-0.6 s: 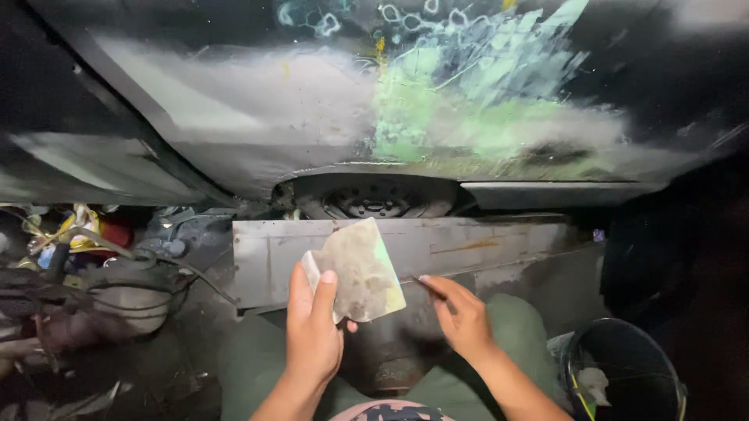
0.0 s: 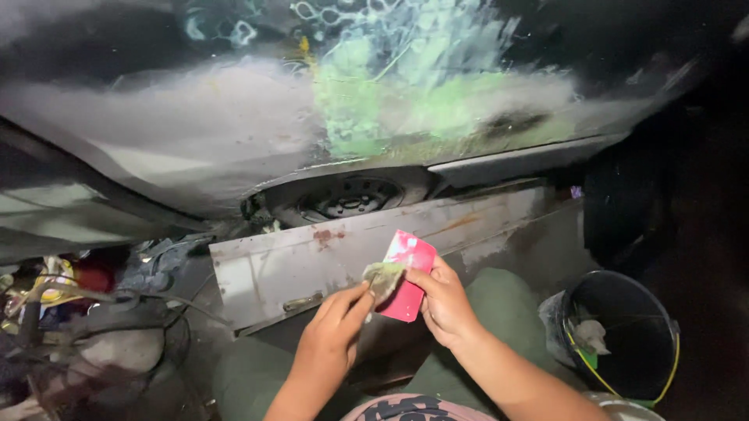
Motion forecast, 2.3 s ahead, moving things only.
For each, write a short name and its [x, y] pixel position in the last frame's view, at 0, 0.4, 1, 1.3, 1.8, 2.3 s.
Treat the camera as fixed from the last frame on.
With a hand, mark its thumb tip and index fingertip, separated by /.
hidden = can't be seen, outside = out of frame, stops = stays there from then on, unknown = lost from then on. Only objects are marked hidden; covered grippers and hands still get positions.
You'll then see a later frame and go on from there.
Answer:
metal putty scraper: [382, 282] [356, 297] [356, 306] [338, 299] [319, 263] [318, 267]
red plastic spreader: [407, 275] [409, 268] [403, 282] [410, 294] [408, 290] [406, 286]
left hand: [350, 323]/[372, 295] [326, 343]/[347, 304] [335, 306]/[339, 295] [313, 302]/[312, 290] [293, 274]/[291, 254] [298, 275]/[302, 271]
right hand: [405, 271]/[404, 253] [413, 263]/[408, 246] [417, 291]/[397, 280] [436, 299]/[407, 294] [417, 293]/[416, 283] [421, 286]/[416, 277]

